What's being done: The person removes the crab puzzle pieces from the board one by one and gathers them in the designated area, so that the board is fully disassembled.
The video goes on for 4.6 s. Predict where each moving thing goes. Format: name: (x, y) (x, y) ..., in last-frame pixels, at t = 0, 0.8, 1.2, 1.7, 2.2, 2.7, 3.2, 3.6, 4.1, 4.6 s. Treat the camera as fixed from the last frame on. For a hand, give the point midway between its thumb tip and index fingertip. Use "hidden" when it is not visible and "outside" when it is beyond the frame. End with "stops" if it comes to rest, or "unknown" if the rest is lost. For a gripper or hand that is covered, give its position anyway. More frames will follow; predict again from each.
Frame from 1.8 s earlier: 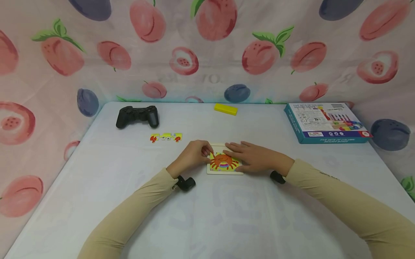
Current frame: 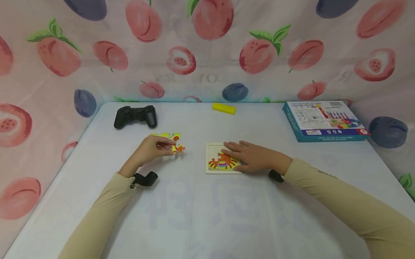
crab puzzle piece, yellow edge with orange legs: (178, 149) (151, 148) stops
left hand: (176, 150) (149, 149) (149, 148) (149, 147) (150, 146) (194, 150) (220, 155) stops

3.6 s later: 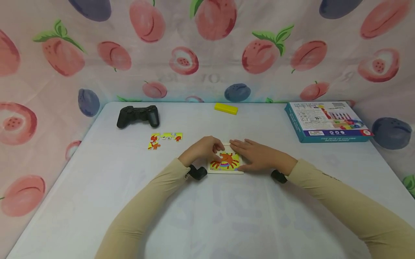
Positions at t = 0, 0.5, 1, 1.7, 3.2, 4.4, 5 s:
crab puzzle piece with orange shell: (225, 157) (225, 157) (225, 157) (226, 156) (187, 143) (166, 145) (166, 145)
left hand: (224, 156) (225, 156) (225, 155) (224, 155) (186, 142) (164, 146) (165, 144)

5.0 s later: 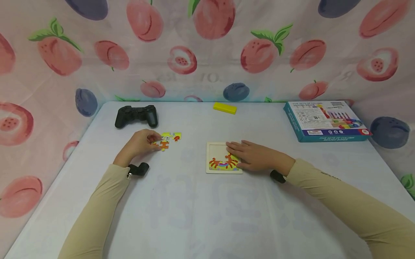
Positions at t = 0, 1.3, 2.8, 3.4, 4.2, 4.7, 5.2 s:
crab puzzle piece, yellow edge with orange legs: (232, 158) (232, 158) (232, 155) (216, 148) (175, 144) stops
left hand: (163, 144) (230, 158) (231, 156) (213, 149) (173, 145) stops

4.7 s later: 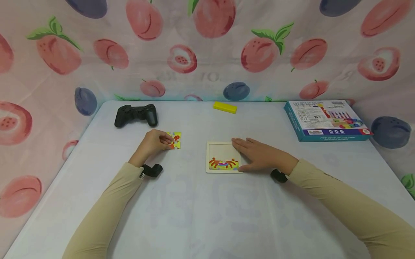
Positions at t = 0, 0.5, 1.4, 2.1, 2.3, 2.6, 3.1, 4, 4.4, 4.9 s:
left hand: (173, 145) (175, 145) (213, 163) stops

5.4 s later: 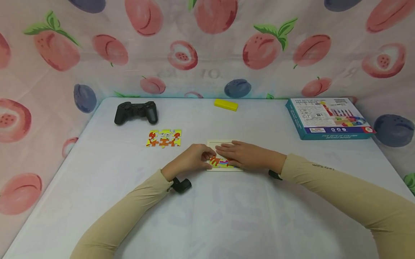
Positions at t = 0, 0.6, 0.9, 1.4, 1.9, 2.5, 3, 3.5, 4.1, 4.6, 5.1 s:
crab puzzle corner piece with striped legs: (215, 161) (215, 161) (215, 161) (208, 159) (168, 146) (151, 153) stops
left hand: (215, 162) (215, 161) (215, 160) (208, 158) (169, 148) (152, 152) (148, 155) (148, 155) (160, 148) (215, 158) (220, 164)

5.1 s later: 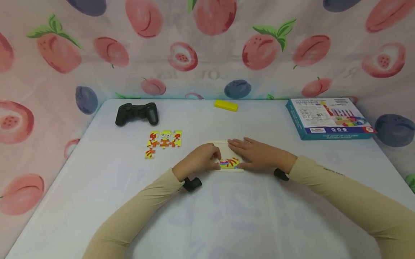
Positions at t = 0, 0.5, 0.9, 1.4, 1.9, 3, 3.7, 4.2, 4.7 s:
crab puzzle piece with rainbow stripes: (224, 164) (224, 164) (224, 163) (218, 158) (175, 147) (164, 153) stops
left hand: (221, 164) (222, 165) (222, 164) (214, 158) (172, 149) (161, 154) (212, 156) (231, 165) (233, 164)

